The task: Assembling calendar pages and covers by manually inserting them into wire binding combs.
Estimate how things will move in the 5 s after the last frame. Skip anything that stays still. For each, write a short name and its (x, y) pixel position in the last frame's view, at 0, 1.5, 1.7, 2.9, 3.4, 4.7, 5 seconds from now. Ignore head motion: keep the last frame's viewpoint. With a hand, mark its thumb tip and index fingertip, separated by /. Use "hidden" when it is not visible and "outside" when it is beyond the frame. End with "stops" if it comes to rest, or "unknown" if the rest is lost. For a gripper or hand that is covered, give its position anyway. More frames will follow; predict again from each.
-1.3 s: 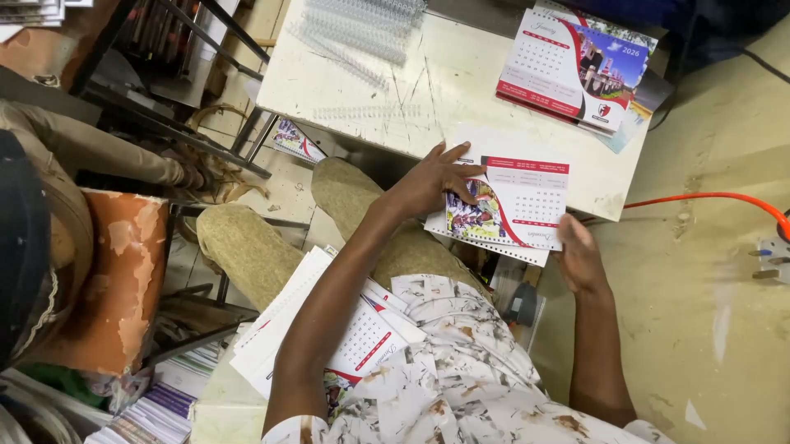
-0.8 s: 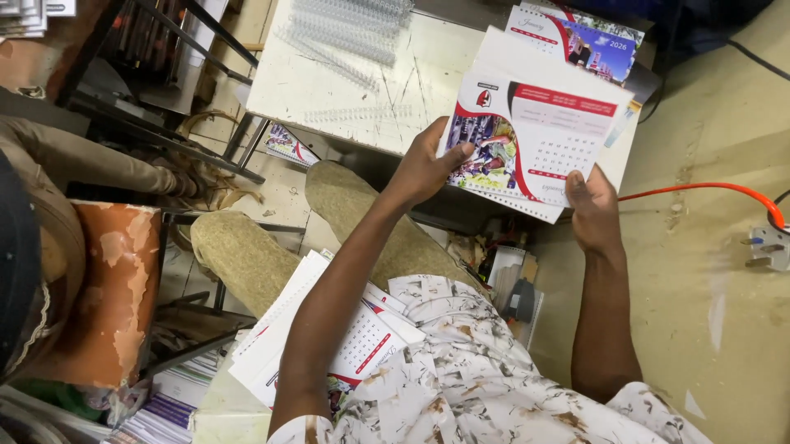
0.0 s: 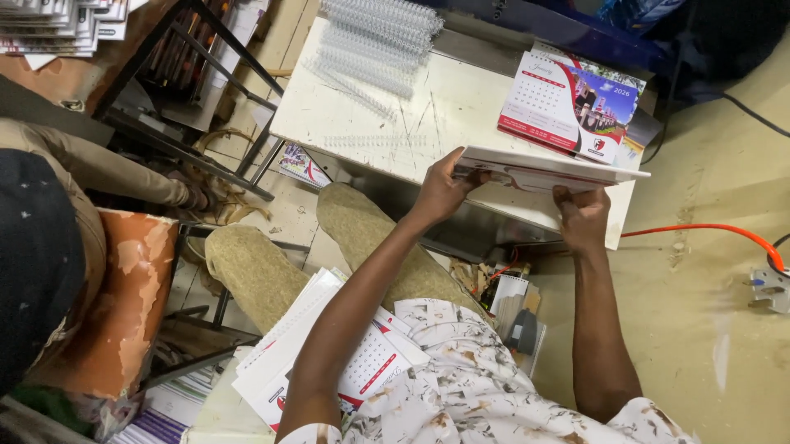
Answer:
desk calendar with white backing: (546, 169) (492, 190) (480, 183) (488, 182) stops
wire binding comb: (377, 142) hidden (470, 170) (490, 237) (496, 239) (488, 239) (487, 239)
left hand: (487, 177)/(477, 165) (456, 215)/(456, 216) (451, 213)/(453, 214) (457, 229)/(454, 214) (454, 230)/(450, 213) (458, 225)/(448, 217) (456, 224)/(445, 216)
right hand: (557, 192)/(567, 180) (406, 116)/(388, 108) (453, 182)/(445, 162) (465, 238)/(452, 238) (473, 238)/(474, 242) (534, 230)/(530, 242) (533, 230)/(526, 243)

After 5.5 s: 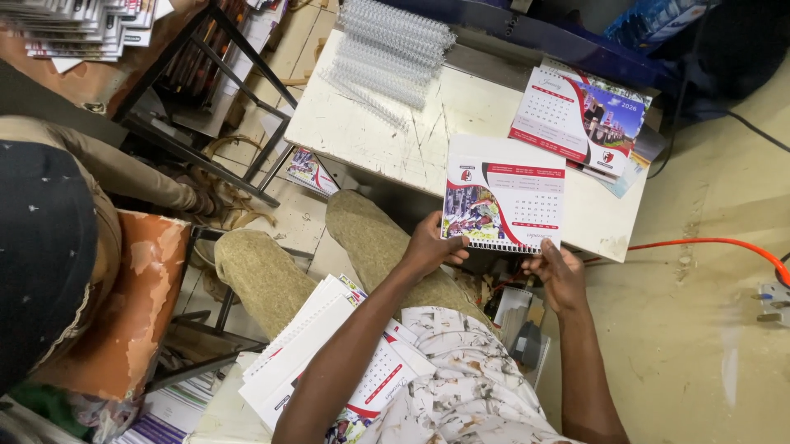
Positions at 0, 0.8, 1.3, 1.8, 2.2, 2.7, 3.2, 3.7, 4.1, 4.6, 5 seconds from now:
desk calendar with white backing: (504, 194) (501, 193) (500, 194) (497, 196) (507, 208) (474, 232) (478, 231) (447, 261) (317, 252) (316, 384) (329, 364)
wire binding comb: (500, 248) (495, 245) (496, 248) (495, 249) (492, 269) (462, 300) (455, 305) (422, 347) (392, 385) (349, 439) (360, 431)
left hand: (470, 239)/(456, 222) (474, 232)/(459, 234) (477, 240)/(465, 241) (471, 237)/(460, 249) (468, 251)/(459, 246) outside (562, 371)/(558, 385) (387, 303)/(361, 269) (244, 322)/(220, 307) (161, 406)/(126, 395) (437, 252)/(441, 230)
right hand: (547, 240)/(538, 258) (530, 239)/(518, 256) (521, 246)/(513, 255) (540, 240)/(528, 249) (538, 259)/(521, 255) (519, 254)/(504, 229) (524, 250)/(479, 240) (466, 297)/(450, 258) (391, 303)/(362, 273) (359, 367)/(348, 313) (444, 259)/(440, 248)

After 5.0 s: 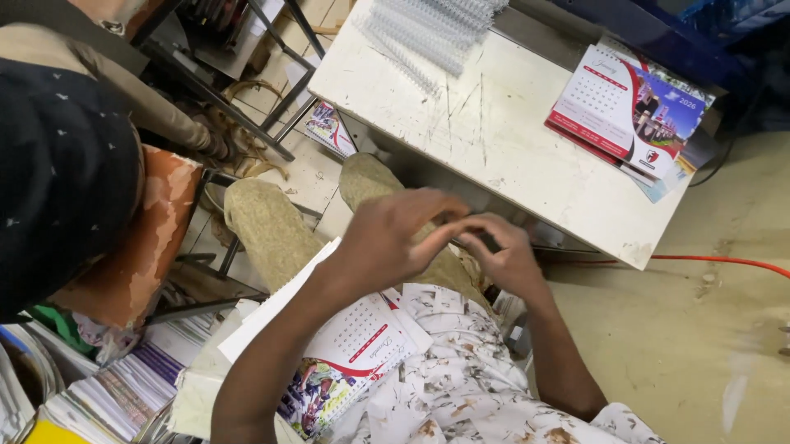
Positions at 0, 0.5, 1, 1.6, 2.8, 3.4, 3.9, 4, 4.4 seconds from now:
left hand: (457, 232)/(465, 210) (561, 177)/(565, 166) (544, 181)/(547, 173) (534, 182)/(539, 173) (528, 193)/(534, 179) stops
right hand: (460, 240)/(457, 228) (590, 150)/(608, 95) (642, 122)/(628, 114) (610, 126)/(610, 107) (631, 135)/(618, 109) (645, 121)/(646, 136) (633, 124)/(644, 98) (630, 125)/(637, 107) (588, 146)/(601, 116)

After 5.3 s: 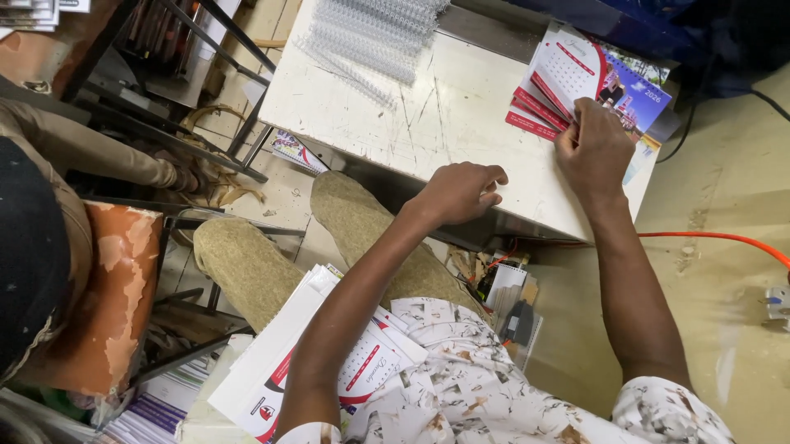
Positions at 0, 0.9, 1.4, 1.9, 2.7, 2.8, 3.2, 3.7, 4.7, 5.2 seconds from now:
set of punched calendar pages: (596, 89) (588, 98) (593, 98) (595, 94) (658, 53) (749, 65) (553, 161) (559, 164) (511, 165) (498, 162)
left hand: (497, 199)/(501, 184) (539, 152)/(555, 138) (540, 133)/(554, 120) (538, 129)/(542, 132) (535, 132)/(542, 116) (531, 129)/(543, 112) (516, 138)/(515, 132) (519, 160)/(512, 152) (462, 126)/(470, 136) (446, 118)/(460, 136)
right hand: (578, 127)/(576, 107) (616, 141)/(616, 138) (610, 142)/(596, 138) (601, 144)/(587, 144) (676, 111)/(668, 105) (741, 131)/(714, 159) (526, 220)/(558, 178) (573, 191)/(590, 180) (508, 222)/(496, 197) (526, 208)/(498, 163)

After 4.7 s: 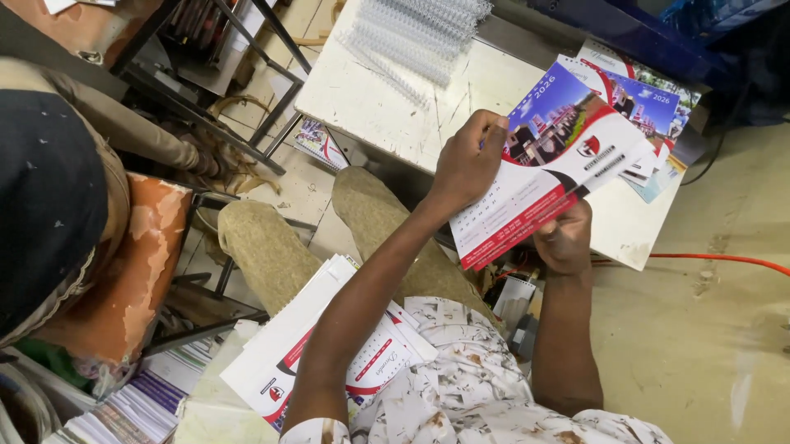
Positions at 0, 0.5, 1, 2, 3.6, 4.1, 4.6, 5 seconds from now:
set of punched calendar pages: (549, 166) (539, 162) (534, 150) (526, 161) (606, 102) (596, 103) (479, 31) (581, 142)
left hand: (506, 124)/(510, 136) (491, 115)/(499, 135) (482, 109)/(493, 130) (482, 120)/(477, 136) (492, 157)/(515, 131) (482, 158)/(504, 126) (418, 103)/(428, 89) (507, 169)/(529, 147)
right hand: (541, 223)/(529, 198) (565, 206)/(538, 163) (572, 177)/(541, 161) (609, 199)/(575, 143) unknown

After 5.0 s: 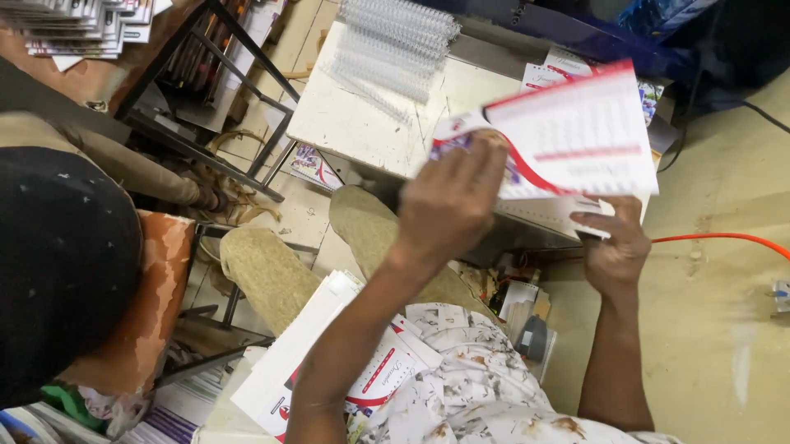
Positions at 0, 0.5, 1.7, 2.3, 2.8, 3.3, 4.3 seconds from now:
set of punched calendar pages: (546, 138) (520, 223) (544, 170) (527, 150) (543, 155) (543, 155) (500, 195)
white calendar backing board: (562, 216) (522, 187) (549, 156) (534, 102) (548, 108) (548, 107) (502, 155)
left hand: (484, 169)/(499, 147) (493, 239)/(498, 237) (493, 170)/(488, 155) (487, 160)/(477, 148) (496, 167)/(488, 153) (492, 167)/(486, 152) (459, 214)/(460, 210)
right hand: (586, 229)/(580, 220) (578, 273)/(574, 252) (576, 180)/(600, 160) (567, 154)/(564, 140) (583, 148)/(580, 150) (580, 149)/(577, 153) (376, 109)/(380, 95)

